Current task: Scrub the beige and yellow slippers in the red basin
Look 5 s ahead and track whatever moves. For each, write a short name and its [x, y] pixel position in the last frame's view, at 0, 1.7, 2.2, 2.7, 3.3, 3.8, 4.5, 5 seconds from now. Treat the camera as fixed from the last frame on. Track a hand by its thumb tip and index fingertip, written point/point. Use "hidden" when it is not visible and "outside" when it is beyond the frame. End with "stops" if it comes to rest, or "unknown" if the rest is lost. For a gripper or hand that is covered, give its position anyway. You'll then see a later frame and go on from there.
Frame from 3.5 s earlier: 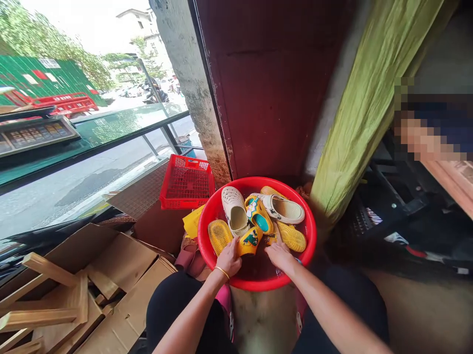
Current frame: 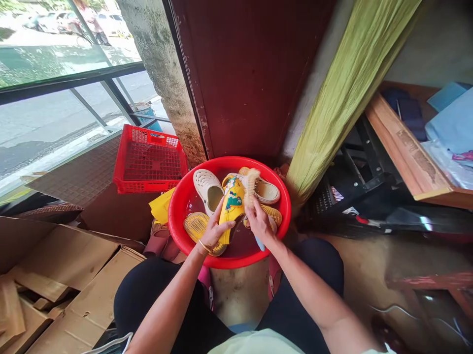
scrub brush with blue handle: [252, 202] [225, 221] [237, 199] [255, 193] [239, 219] [247, 234] [255, 228] [261, 224]
yellow clog with green dinosaur: [231, 208] [206, 203] [215, 215] [220, 210] [225, 207] [229, 205] [230, 210] [230, 211]
left hand: [235, 222]/[227, 199] [196, 203]/[206, 199] [209, 213]/[220, 209] [214, 219]/[221, 210] unknown
right hand: [246, 211]/[244, 198] [231, 231]/[223, 218] [243, 216]/[237, 204] [254, 205]/[250, 193] [243, 228]/[234, 216] [239, 214]/[234, 215] unknown

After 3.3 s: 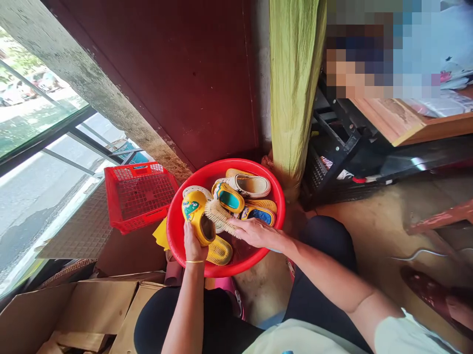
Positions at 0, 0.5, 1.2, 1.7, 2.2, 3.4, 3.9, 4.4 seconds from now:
scrub brush with blue handle: [230, 223] [244, 235] [250, 226] [255, 220] [252, 213] [236, 205] [245, 203] [245, 188]
yellow clog with green dinosaur: [216, 215] [220, 212] [224, 216] [224, 216] [225, 217] [204, 193] [209, 175] [217, 195]
right hand: [236, 231]/[224, 221] [230, 218]/[226, 220] unknown

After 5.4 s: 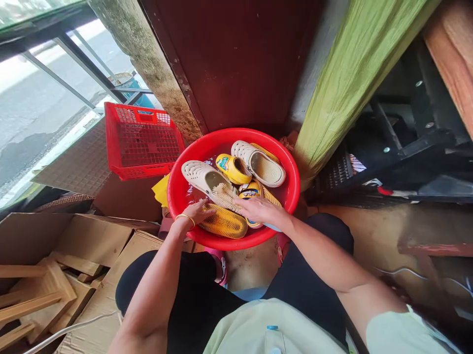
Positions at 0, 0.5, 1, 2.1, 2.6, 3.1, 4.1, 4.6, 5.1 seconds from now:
scrub brush with blue handle: [238, 206] [239, 211] [240, 198] [229, 201] [227, 198] [231, 198] [235, 201] [234, 191] [234, 191]
beige perforated clog: [208, 181] [207, 179] [207, 178] [215, 197] [227, 205] [227, 200] [216, 196] [214, 192] [210, 195]
right hand: [240, 210]/[232, 202] [241, 216]/[234, 213] [240, 203]/[228, 188] [233, 211]/[226, 202] [233, 202]/[232, 203] [233, 199]/[232, 200] [252, 203]/[251, 205] [247, 197]/[245, 199] [244, 198]/[243, 202]

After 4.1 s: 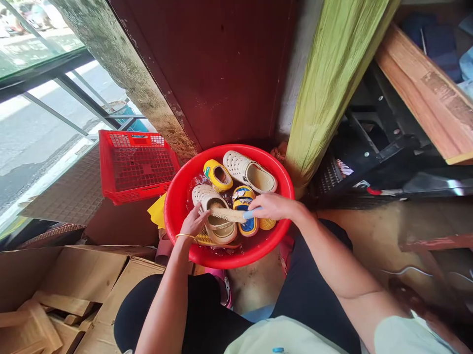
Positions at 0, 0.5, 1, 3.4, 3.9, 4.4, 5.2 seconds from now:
scrub brush with blue handle: [234, 215] [231, 206] [232, 206] [209, 225] [213, 204] [241, 189] [223, 187]
beige perforated clog: [214, 212] [210, 210] [208, 212] hidden hidden [223, 217] [216, 219]
left hand: [209, 212]/[202, 203] [225, 210]/[220, 212] [218, 209]/[213, 219] unknown
right hand: [250, 216]/[250, 218] [245, 210]/[244, 212] [243, 212]/[242, 216] [240, 234]/[229, 223] [245, 214]/[236, 201] [256, 206]/[250, 195] [241, 210]/[233, 197]

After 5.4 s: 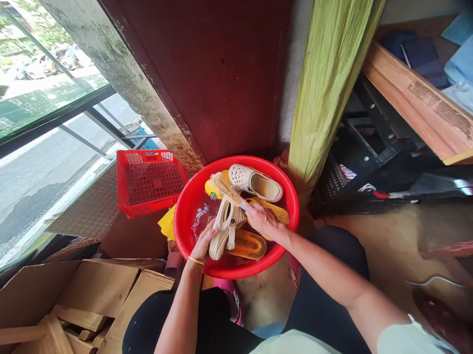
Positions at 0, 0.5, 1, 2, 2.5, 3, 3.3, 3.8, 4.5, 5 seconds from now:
scrub brush with blue handle: [232, 196] [207, 231] [236, 197] [238, 207] [235, 206] [242, 190] [249, 181] [252, 178] [249, 191] [239, 204]
beige perforated clog: [225, 225] [227, 224] [228, 224] [224, 220] [226, 228] [224, 225] [219, 204] [213, 195] [201, 200] [201, 200]
yellow sandal with blue insole: [245, 245] [245, 245] [245, 245] [245, 245] [245, 245] [245, 245] [245, 245] [245, 245] [251, 231] [238, 229]
right hand: [247, 214]/[240, 201] [245, 237]/[230, 225] [255, 214]/[246, 203] [253, 222]/[247, 210] [251, 222]/[245, 212] [261, 208]/[254, 198] [267, 200]/[259, 189] [269, 195]/[263, 184] [266, 208]/[258, 200] [257, 215]/[250, 209]

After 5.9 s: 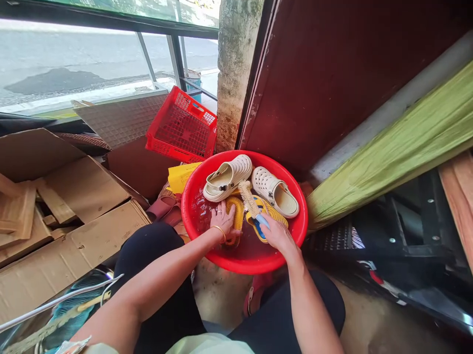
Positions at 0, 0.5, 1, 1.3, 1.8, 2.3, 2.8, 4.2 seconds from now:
scrub brush with blue handle: [252, 205] [253, 206] [245, 193] [246, 193] [241, 196] [239, 227] [244, 218] [237, 219]
yellow sandal with blue insole: [234, 219] [231, 216] [232, 208] [230, 206] [229, 203] [223, 189] [236, 197] hidden
left hand: [240, 235]/[233, 207] [235, 229]/[235, 207] [230, 206]/[236, 190] [228, 198]/[233, 185] [230, 199]/[230, 185] [214, 181]/[222, 175] [233, 194]/[232, 182] unknown
right hand: [263, 226]/[259, 215] [264, 226]/[260, 215] [259, 220]/[257, 205] [257, 222]/[256, 206] [250, 222]/[249, 207] [257, 249]/[248, 232] [245, 227]/[242, 215] [251, 242]/[244, 223]

